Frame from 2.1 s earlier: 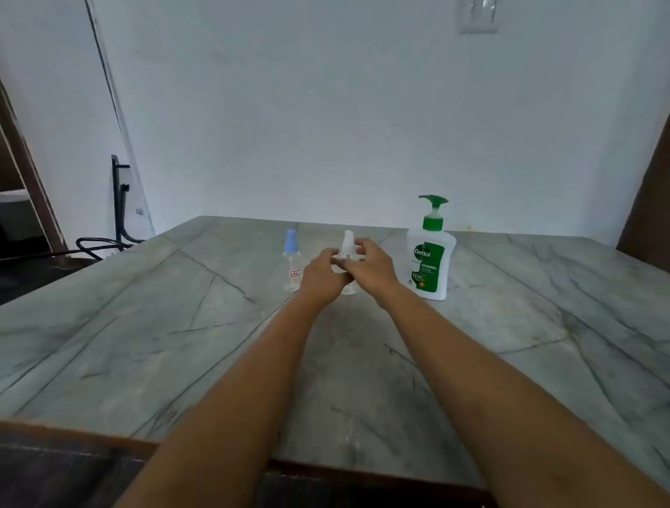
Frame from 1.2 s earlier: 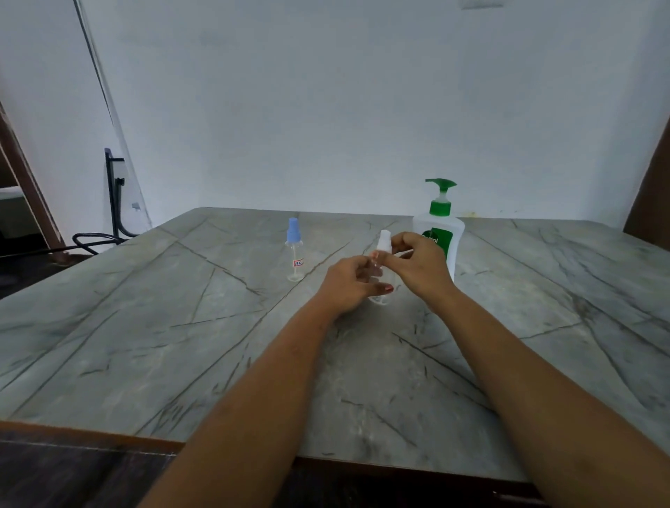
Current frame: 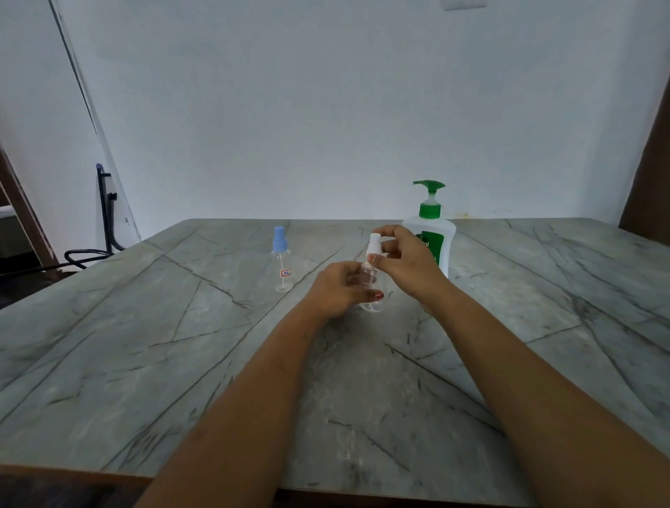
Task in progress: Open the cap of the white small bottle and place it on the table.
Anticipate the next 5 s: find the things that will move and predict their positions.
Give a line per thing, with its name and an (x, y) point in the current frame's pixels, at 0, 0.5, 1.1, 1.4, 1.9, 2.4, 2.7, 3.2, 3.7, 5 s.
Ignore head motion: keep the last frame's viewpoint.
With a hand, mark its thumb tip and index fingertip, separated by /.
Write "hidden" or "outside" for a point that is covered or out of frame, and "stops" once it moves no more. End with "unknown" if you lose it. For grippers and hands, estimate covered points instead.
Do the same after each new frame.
small clear plastic bottle: (372, 287) (372, 286) (371, 286) (371, 286) (372, 285) (373, 283) (376, 282) (377, 282) (377, 281) (300, 293)
white spray cap with tube: (374, 247) (374, 247) (374, 245) (372, 245) (375, 240) (473, 189) (478, 238) (482, 266) (486, 293) (328, 276)
left hand: (383, 293)/(372, 273) (383, 292)/(375, 272) (382, 290)/(374, 272) (382, 292)/(374, 271) (383, 293)/(375, 271) (383, 293)/(375, 270) (387, 291)/(375, 266) (387, 288)/(371, 259) (389, 287)/(374, 260) (308, 302)/(304, 278)
right hand: (367, 254)/(372, 230) (360, 253)/(370, 224) (357, 247)/(374, 225) (369, 253)/(371, 228) (365, 250)/(370, 232) (458, 191)/(464, 189) (464, 245)/(486, 236) (471, 287)/(480, 285) (444, 268)/(483, 248) (334, 278)/(330, 273)

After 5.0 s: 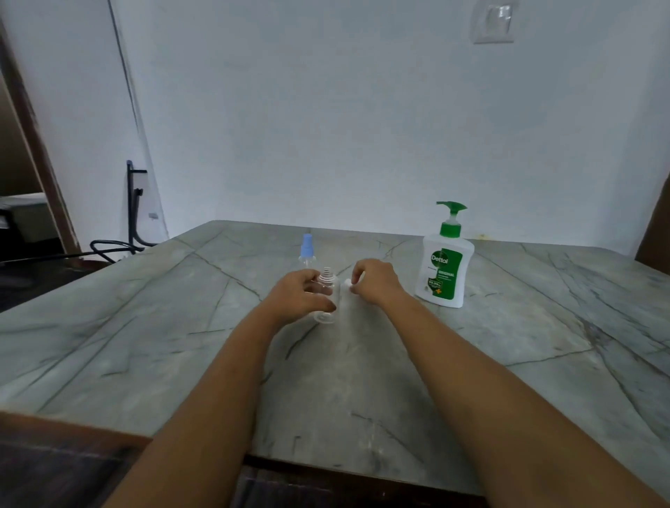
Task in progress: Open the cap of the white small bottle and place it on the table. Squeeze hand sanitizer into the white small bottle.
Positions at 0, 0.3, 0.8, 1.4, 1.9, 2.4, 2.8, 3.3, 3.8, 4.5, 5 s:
small clear plastic bottle: (326, 296) (313, 294) (319, 294) (385, 293) (394, 269) (364, 267) (395, 277) (398, 282) (344, 283) (386, 292) (398, 294)
white spray cap with tube: (350, 283) (331, 274) (354, 272) (329, 276) (329, 276) (347, 275) (364, 273) hidden hidden (346, 305) (346, 305)
white Dettol bottle with green pump: (445, 265) (445, 265) (445, 265) (445, 265) (445, 265) (444, 265) (447, 271) (445, 270) (445, 270) (453, 273) (444, 280)
left hand: (332, 306)/(330, 283) (319, 307)/(318, 284) (330, 302)/(322, 279) (395, 305)/(384, 280) (407, 270)/(388, 254) (371, 266)/(348, 250) (404, 275)/(380, 256) (409, 287)/(387, 269) (352, 280)/(327, 264) (399, 294)/(382, 277) (410, 297)/(396, 278)
right hand: (355, 286)/(352, 281) (327, 284)/(319, 276) (359, 275)/(346, 271) (450, 222)/(444, 217) (429, 268)/(466, 237) (433, 269)/(458, 238) (433, 262)/(461, 233) (431, 269)/(466, 212) (432, 269)/(466, 213) (439, 273)/(439, 204) (433, 289)/(414, 234)

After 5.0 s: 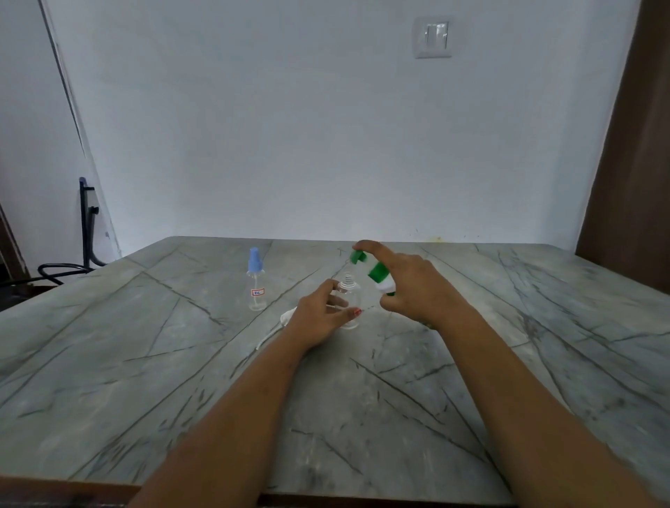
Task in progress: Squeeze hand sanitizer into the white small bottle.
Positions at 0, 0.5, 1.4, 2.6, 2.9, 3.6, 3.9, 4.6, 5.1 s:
white Dettol bottle with green pump: (389, 286) (397, 280) (401, 299) (402, 324) (401, 340) (402, 348) (405, 310) (407, 313) (403, 323)
right hand: (380, 295)/(356, 242) (385, 284)/(362, 227) (380, 276)/(398, 217) (348, 302)/(368, 252) (352, 317)/(363, 261) (354, 338)/(353, 261) (370, 273)/(392, 220) (365, 283)/(377, 217) (356, 306)/(364, 249)

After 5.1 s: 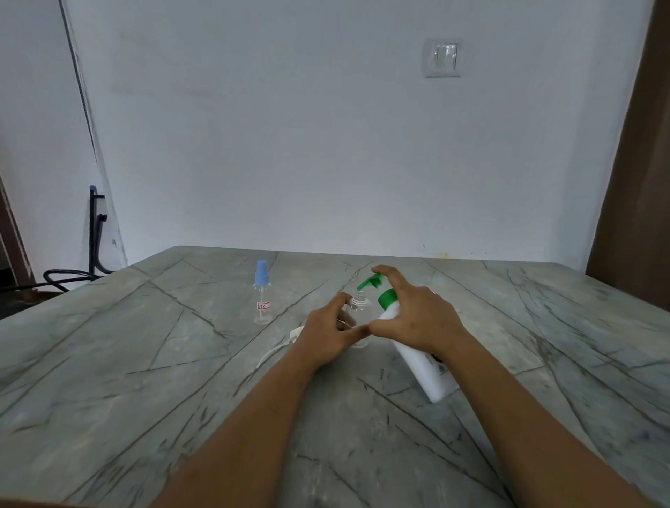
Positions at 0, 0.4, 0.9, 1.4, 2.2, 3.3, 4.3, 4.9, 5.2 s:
left hand: (374, 322)/(357, 300) (372, 324)/(355, 303) (372, 325)/(357, 303) (372, 325)/(357, 302) (375, 327)/(359, 305) (373, 326)/(352, 305) (369, 328)/(351, 316) stops
right hand: (365, 324)/(374, 265) (364, 339)/(369, 265) (365, 326)/(367, 270) (364, 327)/(364, 268) (379, 319)/(380, 260) (367, 333)/(360, 274) (364, 335)/(353, 267) (364, 338)/(355, 277) (358, 335)/(360, 283)

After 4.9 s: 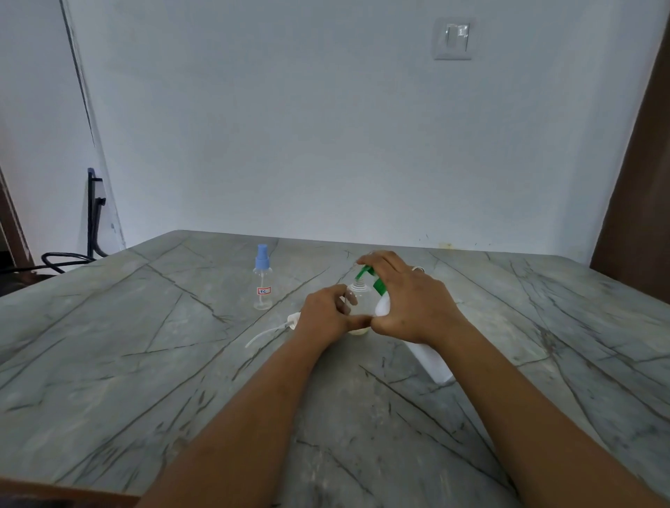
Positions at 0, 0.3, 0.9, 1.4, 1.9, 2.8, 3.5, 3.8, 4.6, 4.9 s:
left hand: (371, 318)/(355, 303) (371, 318)/(356, 302) (371, 317)/(355, 302) (371, 318)/(357, 304) (365, 337)/(360, 305) (362, 309)/(362, 289) stops
right hand: (366, 325)/(358, 263) (360, 322)/(363, 269) (362, 324)/(361, 265) (362, 321)/(363, 268) (370, 319)/(362, 260) (370, 324)/(365, 272) (369, 326)/(364, 271) (367, 324)/(362, 269) (371, 322)/(366, 270) (371, 321)/(370, 273)

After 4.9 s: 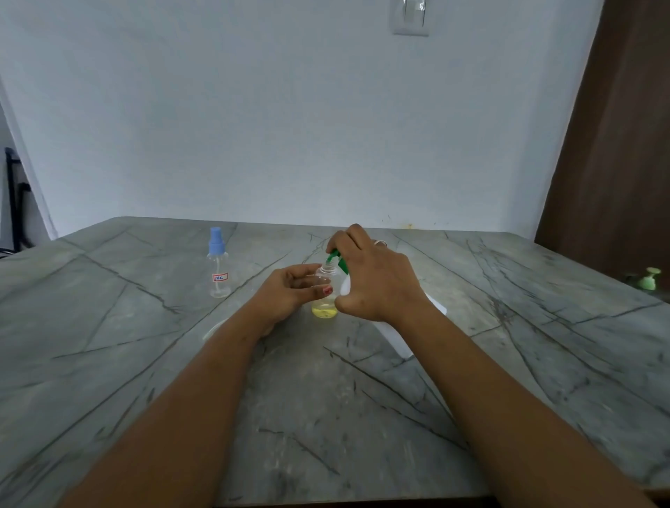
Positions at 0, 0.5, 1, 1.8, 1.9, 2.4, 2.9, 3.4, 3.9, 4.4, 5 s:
right hand: (335, 302)/(331, 253) (331, 305)/(326, 247) (335, 303)/(330, 249) (332, 303)/(329, 249) (333, 301)/(332, 251) (333, 301)/(332, 250) (325, 304)/(323, 235) (334, 310)/(326, 247) (332, 304)/(325, 238) (332, 303)/(328, 244) (331, 302)/(331, 247)

